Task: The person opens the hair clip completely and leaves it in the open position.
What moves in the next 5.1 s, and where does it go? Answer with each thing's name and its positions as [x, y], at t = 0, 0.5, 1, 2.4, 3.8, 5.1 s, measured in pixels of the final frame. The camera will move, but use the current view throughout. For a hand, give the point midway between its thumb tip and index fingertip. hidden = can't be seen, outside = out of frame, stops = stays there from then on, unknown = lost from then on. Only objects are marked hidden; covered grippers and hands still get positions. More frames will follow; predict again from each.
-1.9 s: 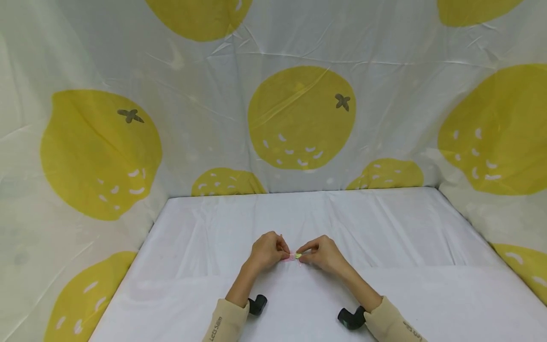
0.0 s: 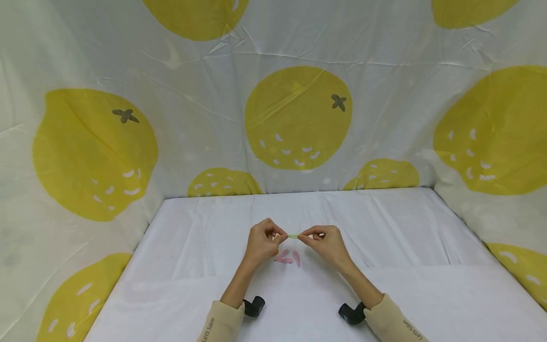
light green hair clip: [292, 236] [297, 233] [297, 227] [298, 210] stops
left hand: [281, 238] [284, 236] [285, 230] [288, 212] [287, 213] [270, 243]
right hand: [294, 238] [297, 235] [298, 228] [300, 211] [300, 208] [294, 239]

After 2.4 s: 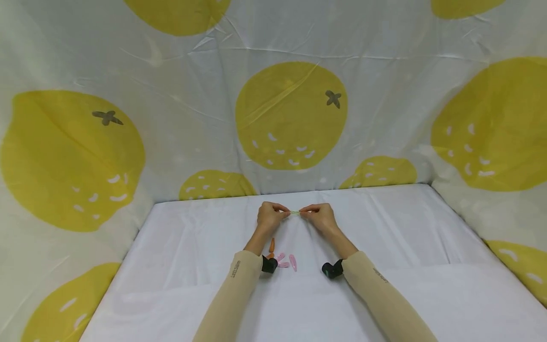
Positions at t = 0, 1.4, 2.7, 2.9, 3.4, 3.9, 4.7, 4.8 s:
left hand: [283, 213] [282, 215] [265, 248] [265, 249] [265, 250] [265, 250] [271, 252] [272, 250]
right hand: [296, 212] [296, 210] [290, 243] [290, 244] [289, 247] [284, 247] [280, 246] [280, 244]

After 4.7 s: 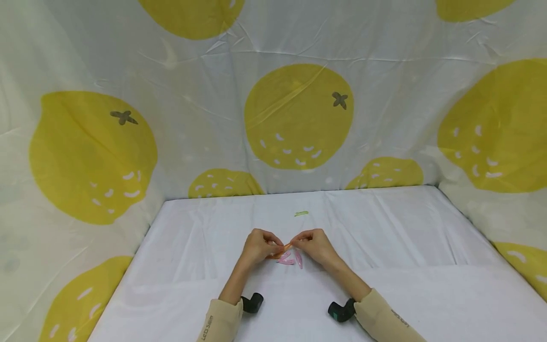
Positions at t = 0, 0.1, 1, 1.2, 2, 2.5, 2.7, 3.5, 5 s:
orange hair clip: [286, 247] [286, 246] [288, 235] [289, 239] [291, 236] [293, 235] stops
left hand: [277, 249] [278, 247] [281, 235] stops
right hand: [287, 244] [286, 242] [283, 243] [286, 245] [288, 240] [291, 238] [292, 238] [295, 235] [296, 232]

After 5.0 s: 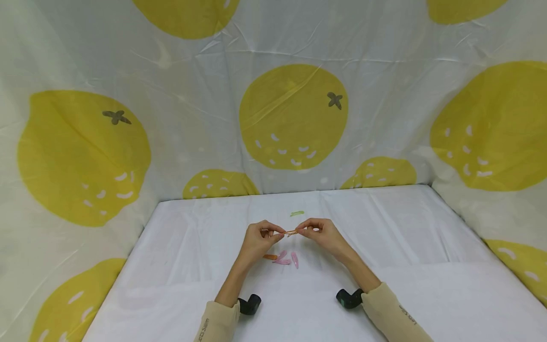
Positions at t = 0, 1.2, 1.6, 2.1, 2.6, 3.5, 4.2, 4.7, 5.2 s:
orange hair clip: [291, 232] [291, 235] [292, 233] [297, 225] [298, 220] stops
left hand: [278, 236] [279, 237] [279, 235] [285, 226] [285, 220] stops
right hand: [292, 232] [292, 236] [294, 233] [299, 225] [299, 219] stops

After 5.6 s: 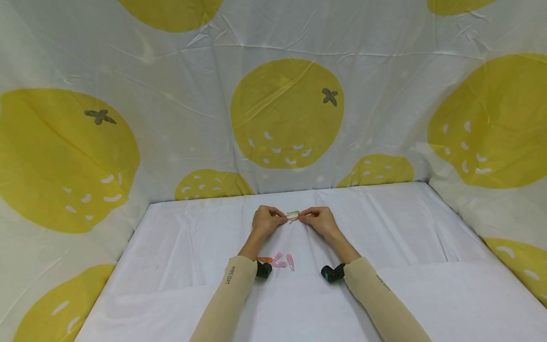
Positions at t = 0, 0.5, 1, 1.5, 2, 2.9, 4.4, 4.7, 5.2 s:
left hand: [280, 220] [280, 219] [278, 221] [276, 222] [273, 242] [281, 260] stops
right hand: [294, 216] [294, 216] [294, 216] [296, 219] [292, 239] [287, 259] [290, 266] stops

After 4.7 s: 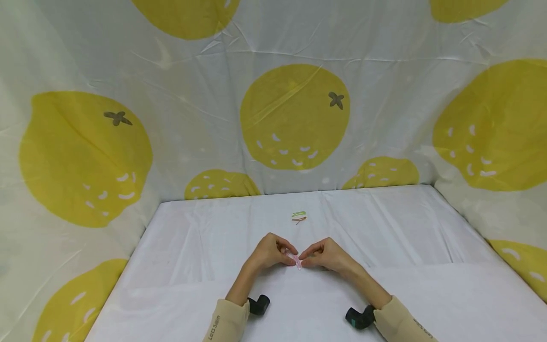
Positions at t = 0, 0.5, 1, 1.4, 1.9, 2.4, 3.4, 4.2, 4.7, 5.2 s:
pink hair clip: [298, 261] [298, 262] [298, 261] [299, 257] [299, 247] [301, 242] [299, 242] [300, 236] stops
left hand: [290, 260] [289, 260] [288, 259] [289, 254] [289, 249] [293, 245] [294, 239] stops
right hand: [296, 263] [296, 265] [297, 263] [299, 258] [299, 245] [300, 239] [293, 250] [300, 238] stops

